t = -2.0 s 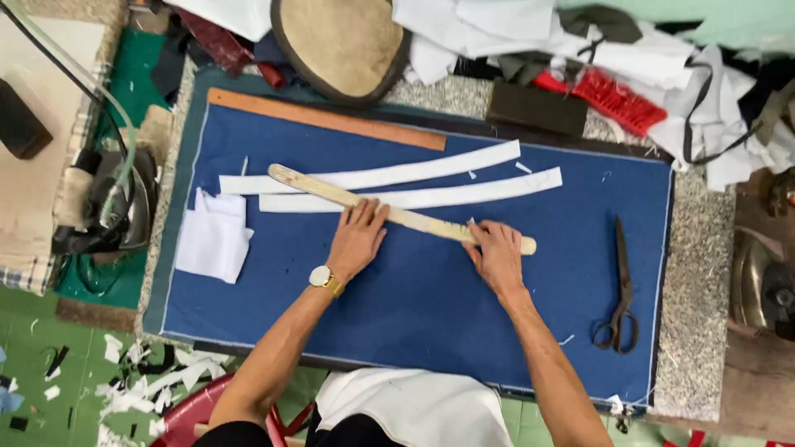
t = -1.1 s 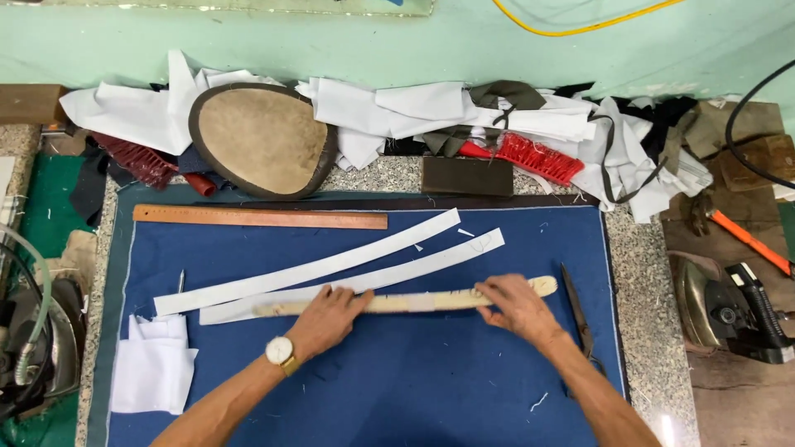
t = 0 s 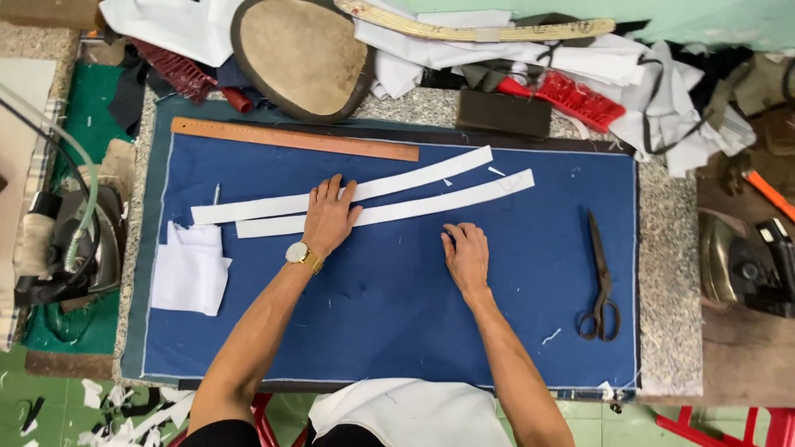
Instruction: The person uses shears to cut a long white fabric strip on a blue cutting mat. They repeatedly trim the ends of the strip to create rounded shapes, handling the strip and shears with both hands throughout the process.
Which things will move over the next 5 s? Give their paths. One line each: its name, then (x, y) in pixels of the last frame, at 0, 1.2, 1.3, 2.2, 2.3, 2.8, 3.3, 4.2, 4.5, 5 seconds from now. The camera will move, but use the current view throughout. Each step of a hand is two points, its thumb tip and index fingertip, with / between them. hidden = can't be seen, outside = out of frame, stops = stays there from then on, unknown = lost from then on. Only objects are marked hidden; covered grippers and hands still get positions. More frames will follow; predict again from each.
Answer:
long white fabric strip: (388, 212) (371, 233) (344, 232) (392, 252) (382, 277) stops
folded white cloth piece: (190, 269) (190, 269) (190, 269) (186, 253) (183, 250) (202, 287) (264, 326) outside outside (363, 370)
left hand: (359, 206)/(353, 184) (383, 231)/(387, 229) (363, 237)/(371, 233) (204, 265)/(194, 255) (196, 263)/(194, 260) (178, 292)/(182, 285) (230, 342)/(236, 334) outside outside outside/(317, 434)
right hand: (444, 234)/(446, 229) (405, 321)/(411, 286) (393, 306)/(389, 299) (489, 293)/(504, 267) (473, 288)/(483, 264) (364, 288)/(354, 279) (252, 341)/(266, 343) outside outside (353, 396)/(348, 386)

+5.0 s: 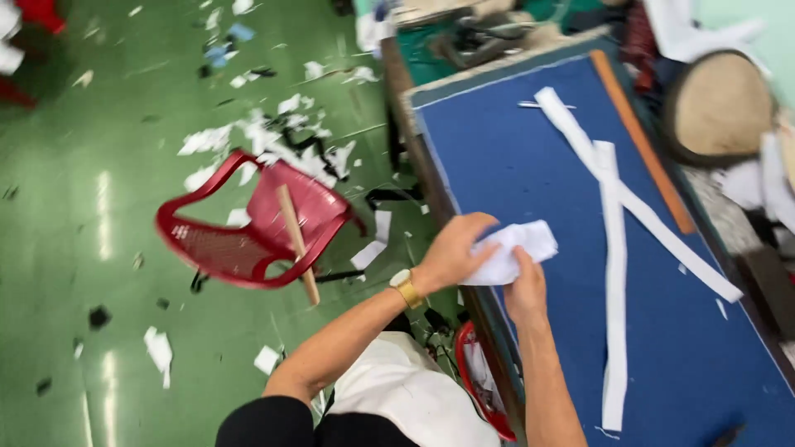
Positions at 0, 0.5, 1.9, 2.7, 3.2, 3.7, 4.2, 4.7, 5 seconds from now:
long white fabric strip: (616, 286) (616, 286) (622, 238) (592, 242) (595, 244) (661, 222) (568, 223) stops
folded white cloth piece: (512, 251) (552, 221) (542, 57) stops
left hand: (497, 244)/(497, 221) (562, 204)/(564, 197) (591, 223)/(589, 229) (570, 246)/(588, 235) (582, 242)/(585, 241) (677, 195)/(679, 194) (570, 252)/(569, 252) (584, 300)/(605, 277) (582, 303)/(602, 278)
right hand: (515, 243)/(506, 240) (575, 207)/(574, 210) (618, 256)/(611, 261) (642, 411)/(655, 407) (723, 365)/(723, 370) (649, 330)/(709, 348) (623, 380)/(626, 376) (585, 290)/(608, 279) (684, 350)/(728, 363)

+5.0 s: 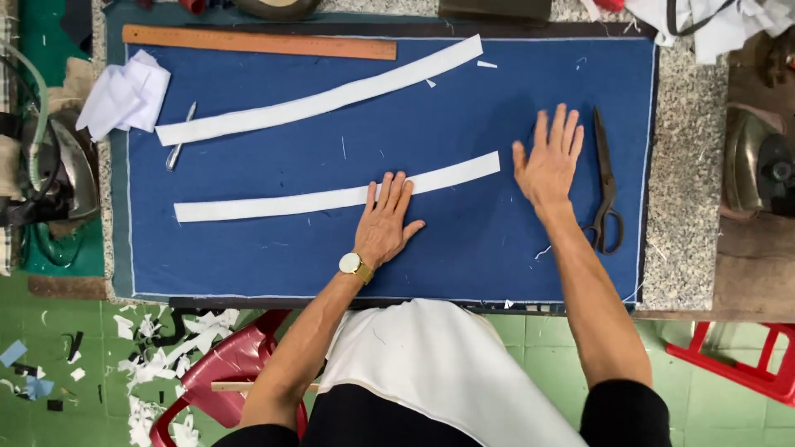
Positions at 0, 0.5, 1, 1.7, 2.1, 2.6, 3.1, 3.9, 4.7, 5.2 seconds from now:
long white fabric strip: (339, 197) (339, 197) (339, 197) (339, 197) (339, 197) (339, 197) (339, 197) (339, 197) (350, 211) (345, 272)
large black tailor's shears: (606, 186) (606, 186) (608, 191) (533, 251) (519, 231) (511, 218) (602, 153) stops
left hand: (427, 222)/(411, 182) (311, 216)/(294, 185) (398, 211)/(388, 177) (442, 211)/(441, 177) (441, 210)/(442, 176) (442, 210)/(442, 176) (443, 210)/(443, 176) (444, 212)/(446, 177) (442, 202)/(461, 181) (457, 247)/(465, 216)
right hand: (514, 143)/(543, 111) (457, 189)/(469, 160) (595, 239)/(601, 216) (541, 283)/(529, 274) (516, 268)/(522, 257) (499, 253)/(511, 241) (572, 195)/(597, 181) (510, 214)/(515, 190) (489, 232)/(486, 217) (479, 229)/(487, 197)

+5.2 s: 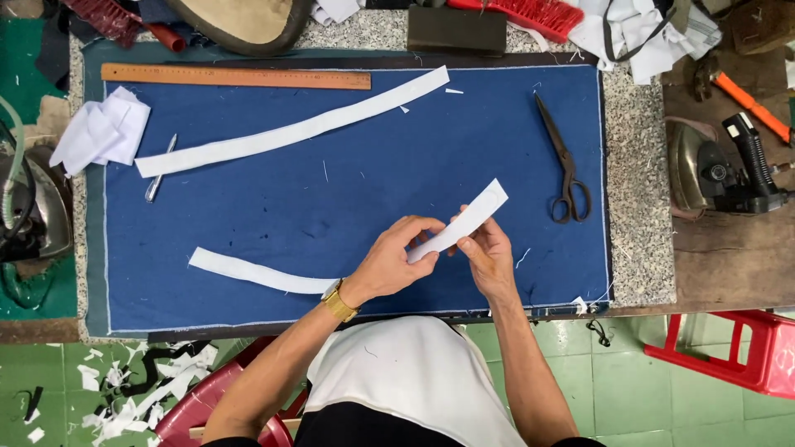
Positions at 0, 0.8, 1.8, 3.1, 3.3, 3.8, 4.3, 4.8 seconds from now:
long white fabric strip: (333, 287) (315, 288) (339, 215) (349, 209) (341, 215) (333, 239) (342, 268) (336, 258)
left hand: (439, 256)/(444, 226) (448, 269)/(447, 240) (415, 262)/(406, 269) (446, 278)/(456, 247) (428, 230)/(438, 209) (441, 264)/(439, 238) (446, 257)/(448, 237) (438, 243)/(439, 231)
right hand: (457, 239)/(463, 209) (458, 259)/(459, 226) (492, 148)/(484, 141) (475, 248)/(483, 240) (462, 264)/(469, 255) (468, 264)/(472, 257) (462, 255)/(461, 253) (465, 256)/(459, 234)

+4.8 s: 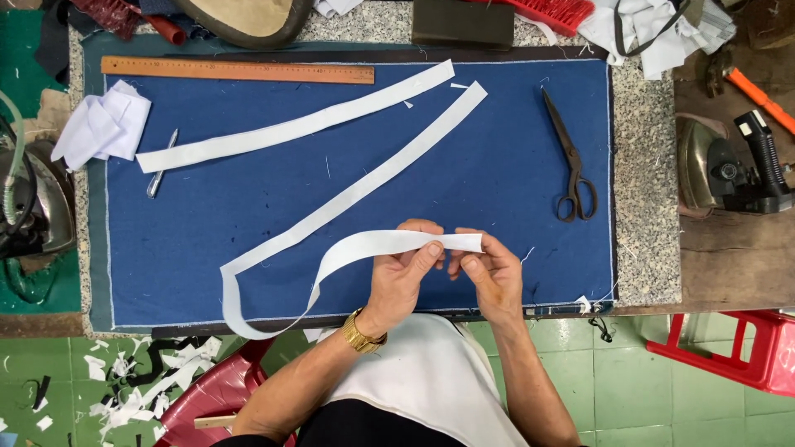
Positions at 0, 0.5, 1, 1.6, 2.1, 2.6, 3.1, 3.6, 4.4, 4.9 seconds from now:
long white fabric strip: (335, 257) (327, 251) (316, 242) (315, 224) (317, 225) (316, 227) (331, 194) (341, 191) (323, 189) (331, 187)
large black tailor's shears: (573, 160) (573, 160) (573, 160) (573, 160) (573, 160) (573, 160) (573, 160) (573, 160) (573, 166) (545, 212)
left hand: (439, 244)/(440, 231) (443, 239)/(448, 227) (442, 238)/(446, 225) (442, 237)/(445, 237) (437, 236)/(438, 235) (454, 236)/(456, 242) (455, 235)/(454, 241) (440, 220)/(442, 220) (456, 213)/(456, 214) (460, 213)/(460, 216)
right hand: (466, 256)/(460, 234) (463, 246)/(454, 242) (461, 241)/(453, 247) (458, 240)/(454, 247) (465, 240)/(461, 244) (461, 238)/(456, 250) (461, 236)/(456, 253) (505, 253)/(505, 243) (560, 208)/(574, 183) (539, 231)/(531, 231)

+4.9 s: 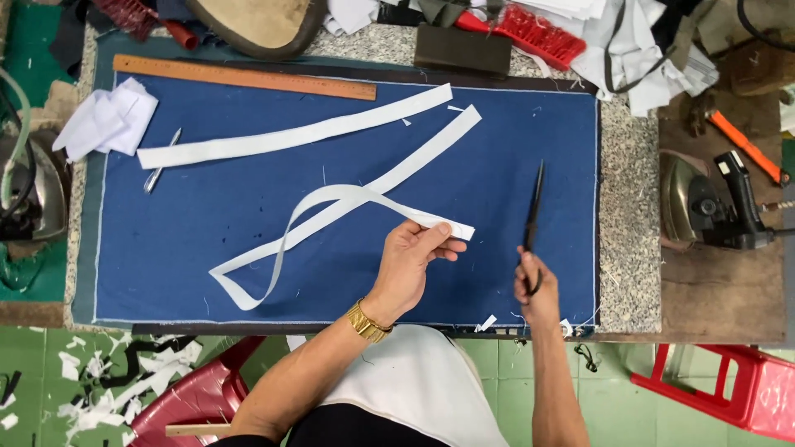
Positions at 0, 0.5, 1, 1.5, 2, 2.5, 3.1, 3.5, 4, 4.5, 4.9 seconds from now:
long white fabric strip: (325, 194) (322, 193) (315, 206) (316, 209) (312, 213) (311, 215) (311, 217) (309, 206) (309, 206) (307, 190) (306, 186)
large black tailor's shears: (530, 233) (470, 257) (458, 242) (459, 242) (457, 244) (458, 244) (459, 245) (457, 246) (455, 245) (451, 246) (448, 247)
left hand: (447, 228)/(447, 231) (443, 209)/(444, 212) (445, 207)/(442, 205) (446, 208)/(444, 205) (441, 212)/(447, 210) (440, 212)/(450, 212) (442, 214)/(451, 211) (440, 213)/(448, 210) (440, 212)/(448, 217) stops
right hand: (525, 253)/(517, 252) (470, 322)/(456, 268) (448, 310)/(447, 258) (446, 310)/(451, 256) (453, 310)/(451, 252) (462, 308)/(457, 254) (455, 313)/(461, 253) (457, 310)/(461, 254) (456, 313)/(457, 255) stops

